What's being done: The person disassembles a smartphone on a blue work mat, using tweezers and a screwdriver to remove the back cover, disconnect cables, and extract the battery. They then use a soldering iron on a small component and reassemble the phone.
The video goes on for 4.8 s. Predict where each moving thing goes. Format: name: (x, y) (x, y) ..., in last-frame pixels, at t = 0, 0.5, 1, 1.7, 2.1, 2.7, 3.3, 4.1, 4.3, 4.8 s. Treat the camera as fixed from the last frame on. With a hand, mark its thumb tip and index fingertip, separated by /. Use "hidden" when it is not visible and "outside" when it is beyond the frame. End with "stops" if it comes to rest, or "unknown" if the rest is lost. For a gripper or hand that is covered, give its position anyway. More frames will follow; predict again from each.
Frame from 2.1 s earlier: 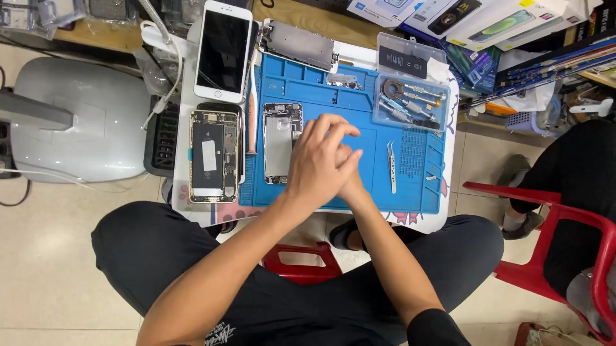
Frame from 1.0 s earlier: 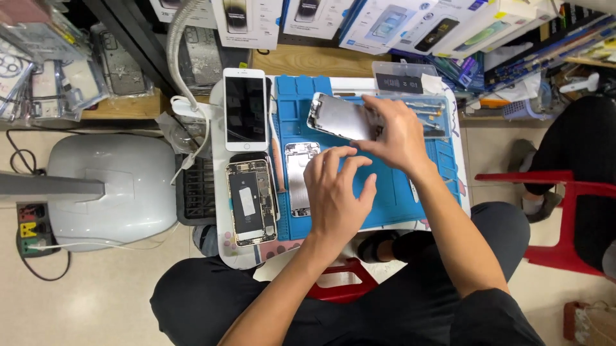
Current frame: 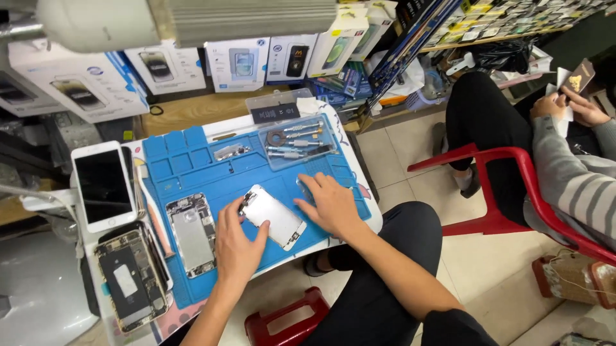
phone screen assembly with silver backplate: (273, 217) (278, 209) (276, 206) (272, 216) (266, 211) (273, 208) (275, 197) (263, 199) stops
curved metal tweezers: (306, 191) (309, 195) (303, 185) (303, 185) (303, 185) (308, 188) (312, 190) (295, 202) (279, 227) (272, 222)
left hand: (263, 224)/(242, 199) (266, 222)/(241, 196) (259, 222)/(237, 191) (250, 232)/(231, 205) (248, 233)/(240, 210) (248, 226)/(247, 217) (249, 219)/(248, 213) (239, 226)/(236, 209) (238, 225)/(238, 214) (236, 223)/(236, 220)
right hand: (292, 205)/(297, 183) (303, 196)/(307, 185) (272, 240)/(293, 201) (282, 239)/(281, 204) (278, 239)/(278, 202) (284, 230)/(282, 199) (302, 188)/(312, 181) (290, 212)/(294, 197) (271, 227)/(269, 215) (263, 222)/(260, 215)

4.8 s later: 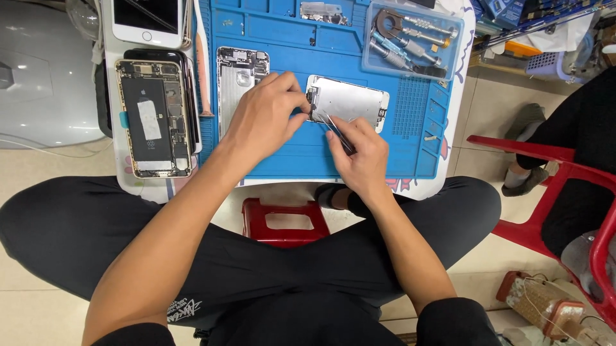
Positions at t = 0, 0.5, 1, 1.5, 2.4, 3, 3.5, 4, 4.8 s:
phone screen assembly with silver backplate: (347, 104) (347, 104) (344, 103) (340, 101) (341, 104) (340, 105) (337, 106) (335, 105) (348, 104)
curved metal tweezers: (341, 136) (349, 131) (350, 102) (342, 99) (343, 89) (344, 89) (336, 92) (339, 94) (416, 121)
left hand: (299, 116)/(302, 113) (302, 122)/(308, 108) (303, 123)/(306, 105) (304, 123)/(304, 108) (304, 121)/(304, 104) (302, 121)/(301, 109) (300, 121)/(300, 109) (298, 124)/(304, 93) (323, 126)/(331, 89)
right hand: (332, 131)/(331, 121) (334, 129)/(340, 110) (336, 123)/(344, 77) (334, 125)/(333, 81) (332, 124)/(344, 83) (335, 129)/(341, 84) (333, 127)/(336, 85) (333, 127)/(330, 86) (390, 125)/(401, 107)

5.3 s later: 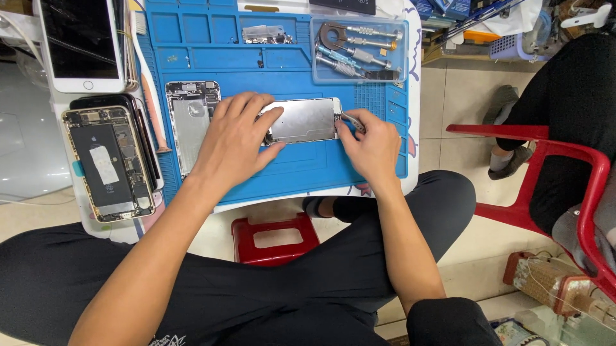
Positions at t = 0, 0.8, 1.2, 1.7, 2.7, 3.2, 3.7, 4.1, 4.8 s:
curved metal tweezers: (353, 122) (358, 121) (355, 121) (351, 121) (353, 121) (352, 122) (293, 146) (273, 157) (270, 160)
left hand: (278, 145)/(280, 115) (275, 141)/(276, 116) (278, 140)/(278, 124) (265, 147)/(267, 141) (261, 142)/(258, 124) (260, 137)/(260, 126) (252, 130)/(251, 121) (250, 129)/(249, 123) (252, 146)/(252, 121)
right hand: (339, 126)/(342, 117) (335, 131)/(343, 119) (333, 134)/(341, 116) (332, 131)/(344, 116) (327, 129)/(343, 117) (327, 129)/(343, 118) (278, 148)/(279, 135) (261, 159)/(260, 134) (257, 167)/(253, 134)

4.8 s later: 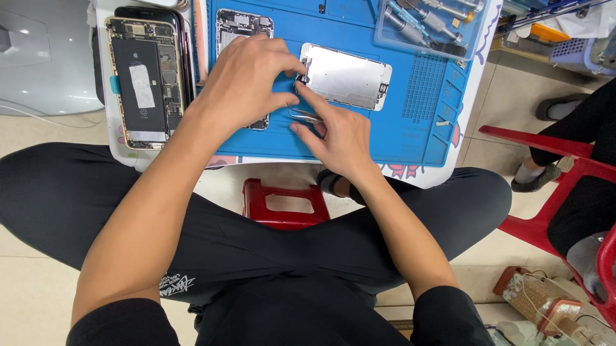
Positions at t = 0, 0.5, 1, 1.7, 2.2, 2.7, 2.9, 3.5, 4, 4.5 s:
phone screen assembly with silver backplate: (345, 77) (344, 75) (346, 74) (346, 76) (347, 75) (350, 74) (348, 78) (351, 82) (347, 91) (345, 97)
curved metal tweezers: (310, 117) (319, 96) (319, 91) (321, 90) (376, 87) (405, 83) (407, 85) (444, 98) (431, 84) (444, 71)
left hand: (294, 98)/(301, 70) (287, 81)/(294, 69) (284, 84)/(290, 73) (289, 89)/(296, 76) (294, 92)/(299, 76) (297, 101)/(306, 71) (295, 101)/(305, 68) (322, 106)/(332, 67) (321, 121)/(338, 70) (330, 102)/(343, 96)
right hand: (295, 122)/(299, 85) (306, 98)/(309, 80) (309, 91)/(307, 83) (321, 95)/(314, 86) (365, 93)/(362, 81) (388, 86)/(395, 75) (391, 86)/(400, 74) (428, 101)/(423, 87) (426, 90)/(432, 71) (436, 69)/(416, 70)

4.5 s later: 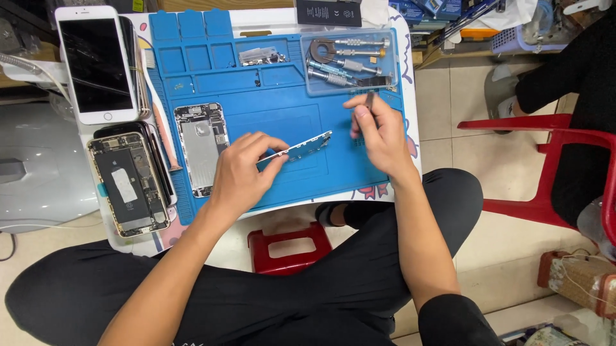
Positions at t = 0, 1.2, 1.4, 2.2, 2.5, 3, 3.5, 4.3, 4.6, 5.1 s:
curved metal tweezers: (368, 106) (340, 138) (341, 139) (332, 148) (360, 128) (365, 119) (361, 122) (445, 122) (433, 101) (422, 110)
left hand: (283, 155)/(291, 148) (278, 151)/(287, 147) (279, 151)/(287, 148) (292, 150)/(290, 141) (288, 148)/(288, 147) (287, 146)/(283, 144) (277, 146)/(280, 140) (278, 151)/(287, 142) stops
right hand: (359, 106)/(345, 110) (322, 140)/(317, 139) (322, 140)/(318, 139) (316, 141)/(314, 141) (332, 123)/(332, 120) (349, 118)/(353, 121) (346, 125)/(342, 119) (428, 104)/(424, 100) (416, 102)/(413, 99) (406, 107)/(407, 103)

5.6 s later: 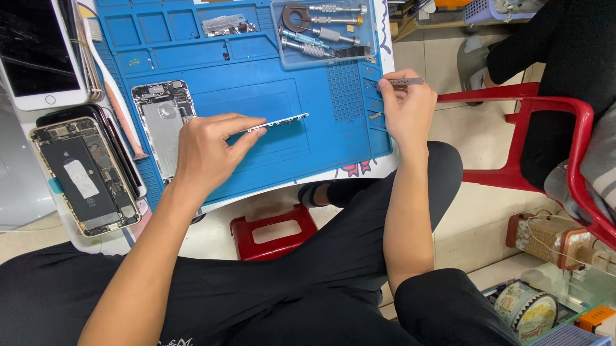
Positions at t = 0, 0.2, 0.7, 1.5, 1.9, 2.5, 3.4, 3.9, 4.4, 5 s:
curved metal tweezers: (398, 82) (398, 82) (398, 83) (397, 84) (396, 84) (397, 85) (398, 85) (344, 108) (302, 88) (302, 85)
right hand: (384, 79)/(384, 75) (383, 79)/(383, 75) (383, 80)/(382, 75) (381, 82)/(380, 78) (381, 81)/(380, 77) (383, 82)/(380, 77) (383, 83)/(382, 77) (316, 111)/(315, 107) (278, 94)/(278, 97) (280, 92)/(278, 100)

